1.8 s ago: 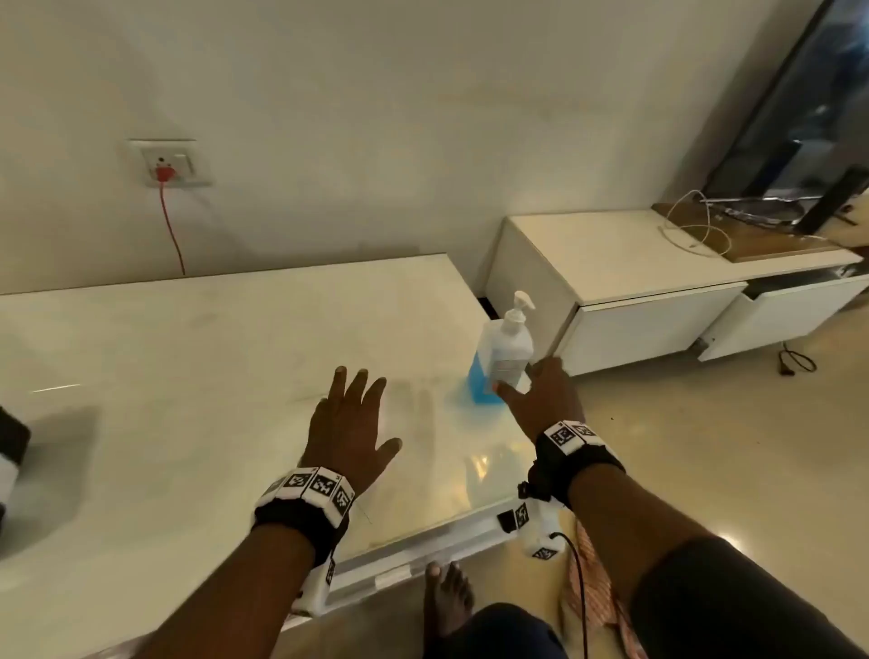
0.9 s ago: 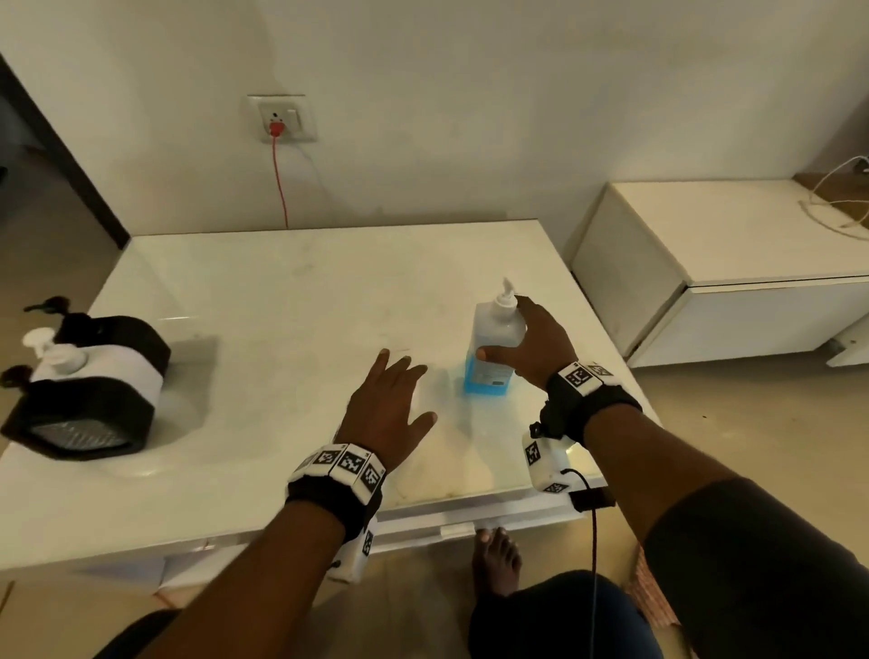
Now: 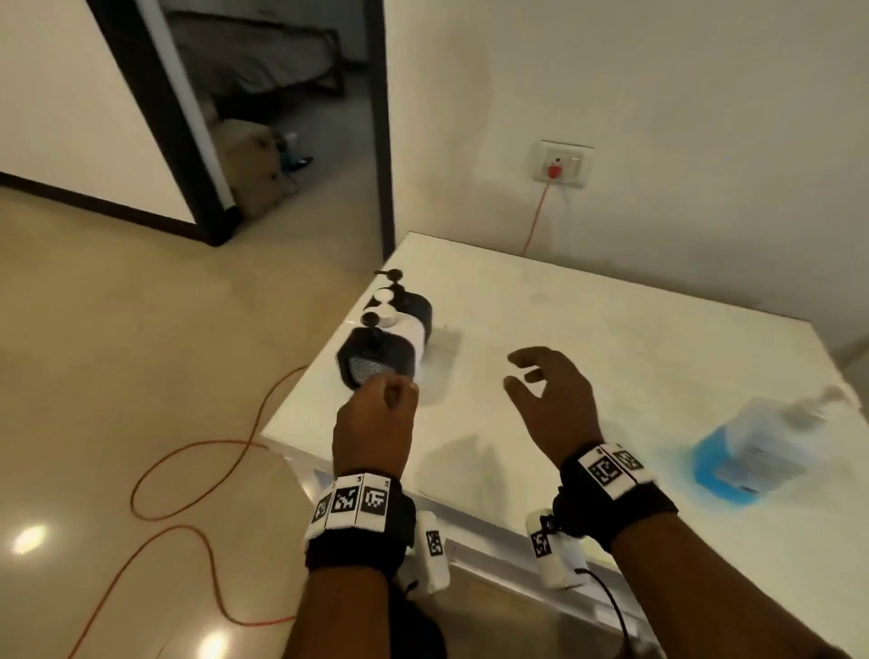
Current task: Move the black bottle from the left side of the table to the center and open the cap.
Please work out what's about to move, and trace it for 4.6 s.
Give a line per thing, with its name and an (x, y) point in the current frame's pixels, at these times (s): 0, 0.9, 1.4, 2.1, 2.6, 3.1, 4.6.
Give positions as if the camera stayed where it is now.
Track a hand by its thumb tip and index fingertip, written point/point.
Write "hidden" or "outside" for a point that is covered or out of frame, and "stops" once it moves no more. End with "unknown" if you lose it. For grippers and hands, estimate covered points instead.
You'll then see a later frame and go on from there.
black square bottle with clear textured window: (375, 360) (374, 364) (412, 392) (601, 444) (634, 455) (649, 475) (621, 432)
black pump cap with tube: (371, 326) (371, 330) (410, 360) (627, 397) (670, 402) (685, 413) (662, 391)
left hand: (408, 382)/(405, 384) (367, 392)/(325, 355) (400, 399)/(373, 366) (607, 442)/(587, 406) (643, 450)/(628, 412) (652, 461)/(645, 421) (638, 440)/(617, 394)
right hand: (506, 381)/(510, 359) (390, 379)/(401, 342) (430, 395)/(429, 357) (623, 414)/(628, 390) (644, 414)/(650, 405) (663, 431)/(658, 407) (645, 408)/(648, 383)

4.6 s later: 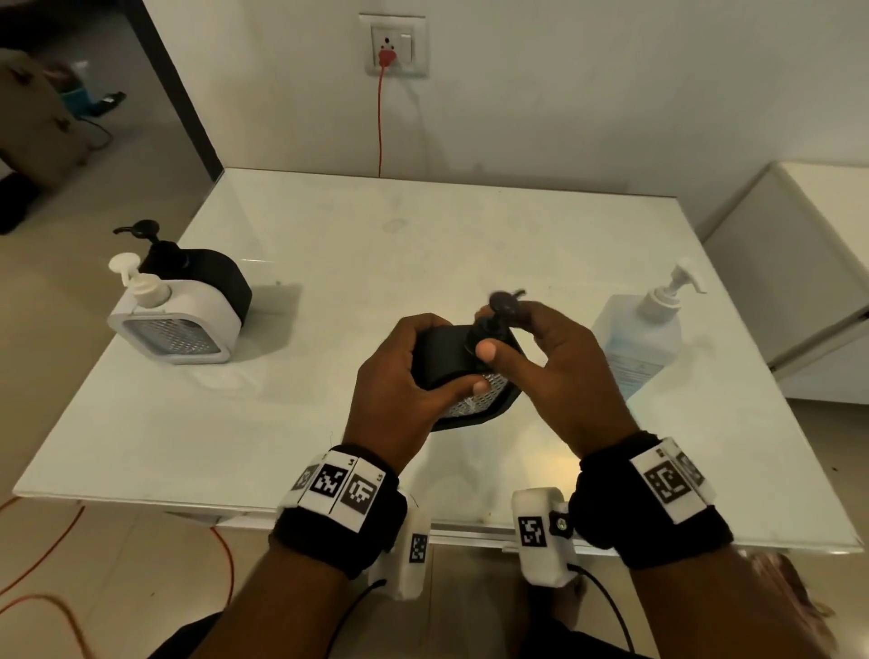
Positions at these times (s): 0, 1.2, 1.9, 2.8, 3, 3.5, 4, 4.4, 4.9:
black square bottle with clear textured window: (466, 376) (458, 378) (458, 378) (453, 375) (455, 379) (453, 373) (423, 356) (414, 358) (397, 358)
black pump cap with tube: (497, 317) (483, 316) (482, 311) (476, 307) (499, 304) (555, 262) (569, 273) (536, 321) (506, 318)
left hand: (484, 383)/(449, 332) (475, 379)/(435, 331) (479, 378)/(436, 329) (473, 378)/(435, 330) (479, 385)/(441, 335) (462, 384)/(426, 333) (431, 356)/(393, 313) (421, 358)/(381, 318) (397, 361)/(367, 316)
right hand: (482, 343)/(483, 310) (481, 336)/(498, 276) (478, 344)/(502, 288) (461, 333)/(481, 303) (474, 324)/(486, 299) (539, 273)/(560, 244) (567, 284)/(609, 238) (524, 327)/(540, 306) (507, 322)/(514, 306)

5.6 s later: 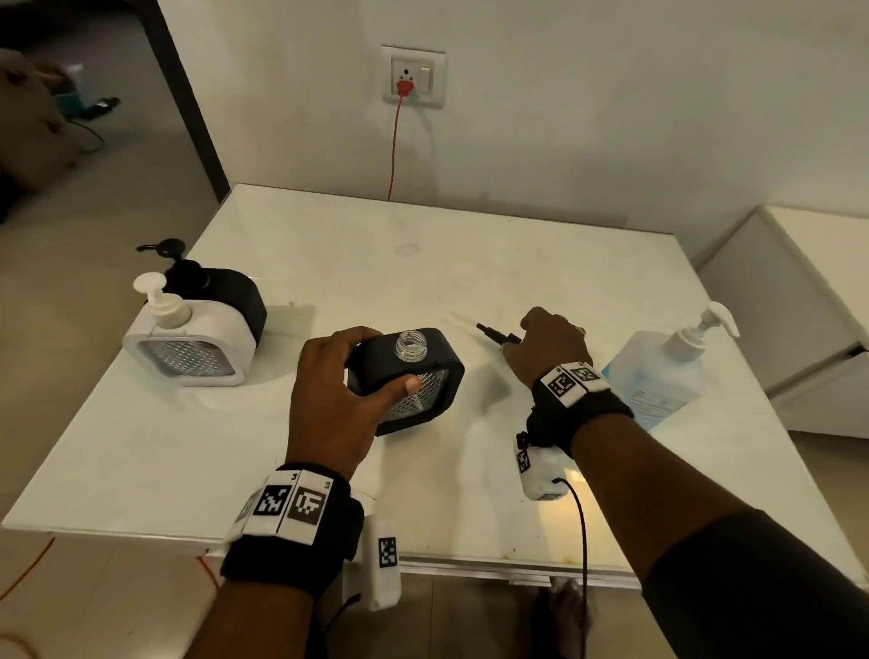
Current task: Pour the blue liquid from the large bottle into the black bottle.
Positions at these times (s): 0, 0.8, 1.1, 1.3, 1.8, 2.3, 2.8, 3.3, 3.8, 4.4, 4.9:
clear pump bottle of blue liquid: (657, 378) (657, 378) (662, 387) (656, 392) (566, 407) (556, 412) (562, 405) (570, 414) (586, 418) stops
black square bottle with clear textured window: (406, 379) (478, 395) (476, 395) (473, 396) (459, 407) (472, 433) (476, 426) (486, 416) (515, 431) (508, 417) (491, 398)
black pump cap with tube: (502, 337) (563, 357) stops
left hand: (410, 383)/(375, 337) (489, 410)/(439, 372) (485, 410)/(435, 373) (481, 409)/(433, 374) (473, 418)/(421, 389) (472, 505)/(428, 359) (504, 497)/(445, 366) (517, 464)/(466, 355) (552, 490)/(480, 354) (479, 373)/(469, 341) (461, 373)/(460, 360)
right hand: (508, 341)/(524, 328) (721, 395)/(771, 346) (647, 398)/(681, 331) (632, 399)/(675, 341) (535, 414)/(580, 354) (525, 421)/(564, 357) (537, 431)/(573, 353) (529, 443)/(558, 357) (533, 448)/(551, 354) (536, 464)/(550, 341) (528, 453)/(543, 341)

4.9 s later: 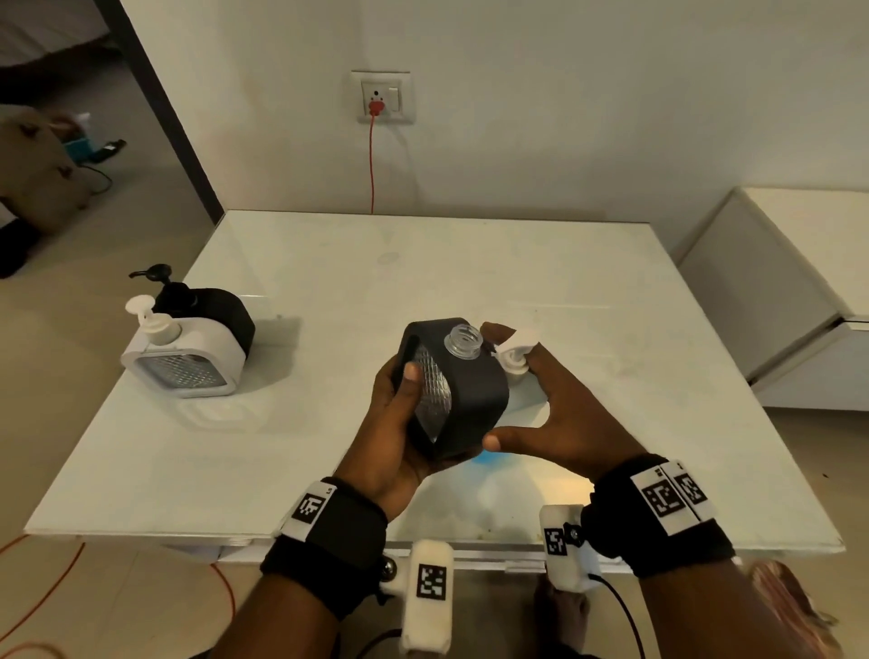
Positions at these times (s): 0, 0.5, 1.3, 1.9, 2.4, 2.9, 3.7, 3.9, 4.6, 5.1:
black square bottle with clear textured window: (451, 387) (462, 402) (455, 390) (456, 389) (456, 399) (462, 409) stops
left hand: (415, 364)/(425, 355) (408, 375)/(435, 363) (397, 363)/(432, 346) (398, 363)/(426, 347) (400, 372)/(427, 358) (406, 382)/(432, 369) stops
right hand: (477, 432)/(490, 330) (541, 329)/(492, 340) (498, 260)/(491, 339) (504, 310)/(497, 323) (484, 302)/(490, 331) (496, 311)/(498, 328) (475, 296)/(491, 338) (466, 294)/(495, 339) (466, 295)/(493, 344) (461, 301)/(488, 332)

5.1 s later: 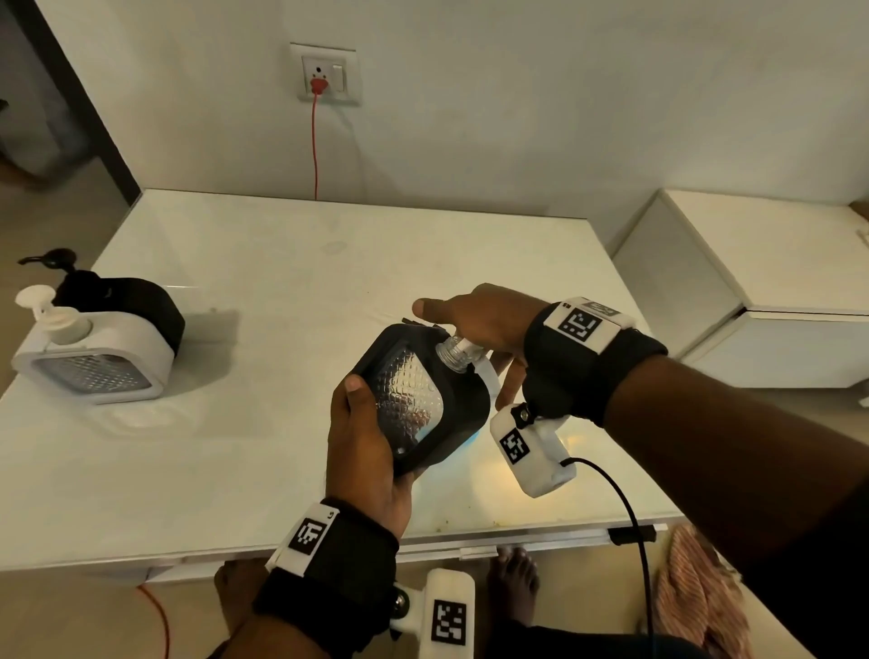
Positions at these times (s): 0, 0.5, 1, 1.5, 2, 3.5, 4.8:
right hand: (418, 293)/(444, 325) (421, 295)/(454, 341) (425, 259)/(452, 316) (417, 278)/(448, 325) (418, 278)/(448, 326) (415, 286)/(460, 340) (413, 278)/(468, 339)

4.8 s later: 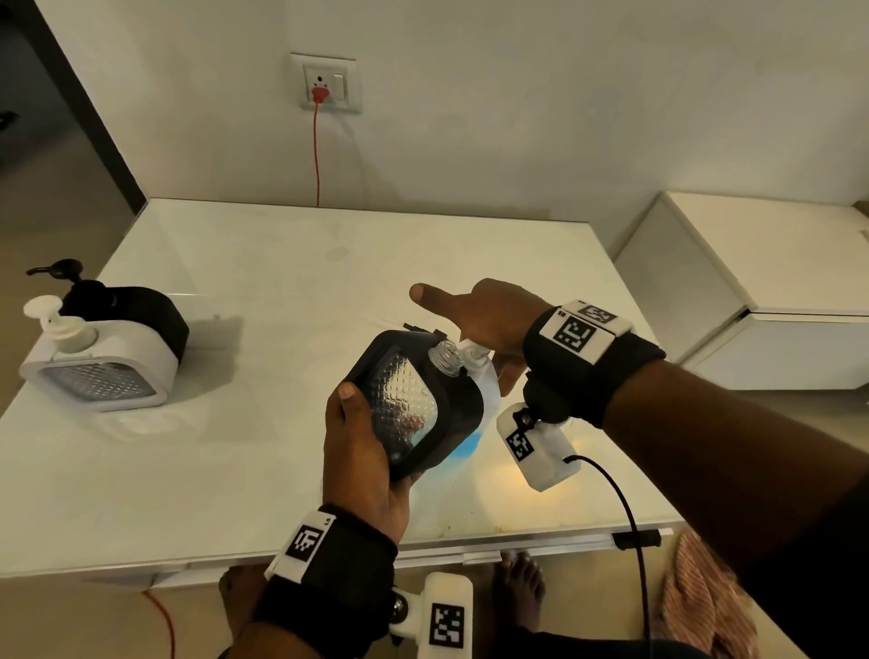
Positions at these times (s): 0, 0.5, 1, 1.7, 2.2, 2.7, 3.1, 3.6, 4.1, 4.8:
right hand: (412, 284)/(467, 344) (411, 291)/(470, 341) (418, 288)/(475, 333) (410, 282)/(469, 343) (410, 285)/(473, 340) (410, 287)/(476, 343) (404, 282)/(467, 347) (418, 268)/(456, 346) (422, 265)/(445, 342) (412, 281)/(453, 338)

